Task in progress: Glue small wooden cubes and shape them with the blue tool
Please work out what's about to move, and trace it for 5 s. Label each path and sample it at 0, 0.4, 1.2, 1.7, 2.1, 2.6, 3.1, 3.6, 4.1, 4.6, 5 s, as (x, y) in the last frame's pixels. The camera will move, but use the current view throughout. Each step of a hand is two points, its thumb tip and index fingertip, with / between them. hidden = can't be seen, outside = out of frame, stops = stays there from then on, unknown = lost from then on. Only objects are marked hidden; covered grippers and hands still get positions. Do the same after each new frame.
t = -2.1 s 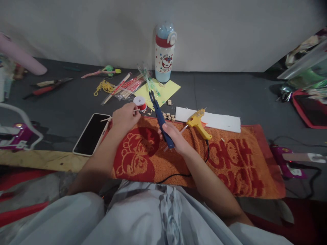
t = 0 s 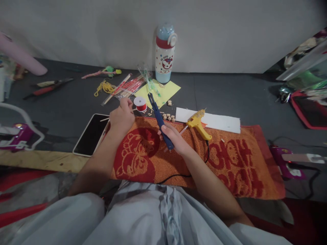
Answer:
left hand: (130, 105)/(128, 103) (131, 108)/(128, 102) (133, 108)/(131, 104) (132, 109)/(130, 104) (131, 110)/(131, 105) (135, 111)/(137, 108) (136, 112)/(135, 111) (135, 112)/(135, 113) (134, 110)/(135, 108) (134, 109)/(133, 106) (131, 107)/(130, 104)

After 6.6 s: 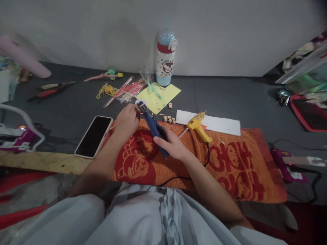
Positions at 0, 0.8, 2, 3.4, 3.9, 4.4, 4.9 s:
blue-handled cutting tool: (153, 127) (152, 125) (153, 124) (155, 116) (158, 114) (155, 118) (157, 122)
thin wooden stick: (124, 118) (124, 118) (124, 118) (124, 109) (132, 108) (129, 115) (130, 118)
left hand: (137, 112)/(140, 110) (138, 114)/(141, 114) (138, 113)/(140, 111) (161, 125)/(160, 121) (143, 115)/(142, 110) (138, 111)/(141, 109) (138, 112)/(142, 112)
right hand: (152, 137)/(154, 132) (155, 135)/(153, 131) (156, 134)/(154, 129) (157, 131)/(155, 120) (161, 129)/(159, 122) (159, 133)/(158, 123) (160, 134)/(158, 122)

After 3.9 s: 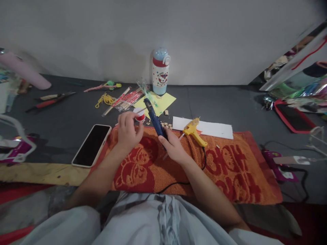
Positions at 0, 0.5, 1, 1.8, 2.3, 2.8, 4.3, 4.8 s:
blue-handled cutting tool: (155, 121) (153, 125) (155, 128) (157, 125) (154, 124) (154, 124) (151, 128) (154, 126)
thin wooden stick: (131, 116) (129, 122) (129, 125) (129, 119) (126, 117) (125, 117) (123, 127) (129, 122)
left hand: (142, 123)/(141, 117) (136, 119)/(140, 116) (136, 120)/(140, 119) (147, 126)/(146, 123) (158, 133)/(159, 125) (158, 132)/(158, 124) (134, 122)/(139, 120) (142, 123)/(140, 119)
right hand: (159, 136)/(157, 128) (157, 139)/(156, 130) (158, 140)/(156, 129) (159, 135)/(156, 130) (157, 139)/(154, 126) (156, 138)/(153, 127) (155, 144)/(156, 129) (156, 139)/(157, 128)

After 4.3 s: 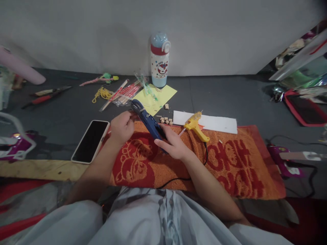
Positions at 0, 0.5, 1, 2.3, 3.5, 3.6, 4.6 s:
thin wooden stick: (120, 123) (126, 118) (125, 115) (125, 120) stops
left hand: (131, 117)/(137, 115) (140, 118)/(138, 114) (158, 129)/(160, 123) (135, 116)/(139, 111) (134, 116)/(139, 113) stops

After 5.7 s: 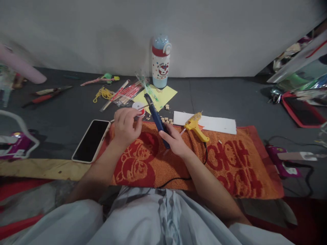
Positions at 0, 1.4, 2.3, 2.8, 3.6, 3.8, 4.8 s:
thin wooden stick: (129, 114) (124, 113) (128, 121) stops
left hand: (142, 118)/(141, 114) (155, 126)/(153, 119) (136, 116)/(141, 115) (138, 115)/(140, 119) (138, 115)/(143, 120) (136, 116)/(141, 115) (134, 117)/(140, 111)
right hand: (158, 131)/(156, 126) (155, 133)/(152, 124) (154, 136)/(155, 125) (154, 138)/(155, 126) (157, 139)/(157, 124) stops

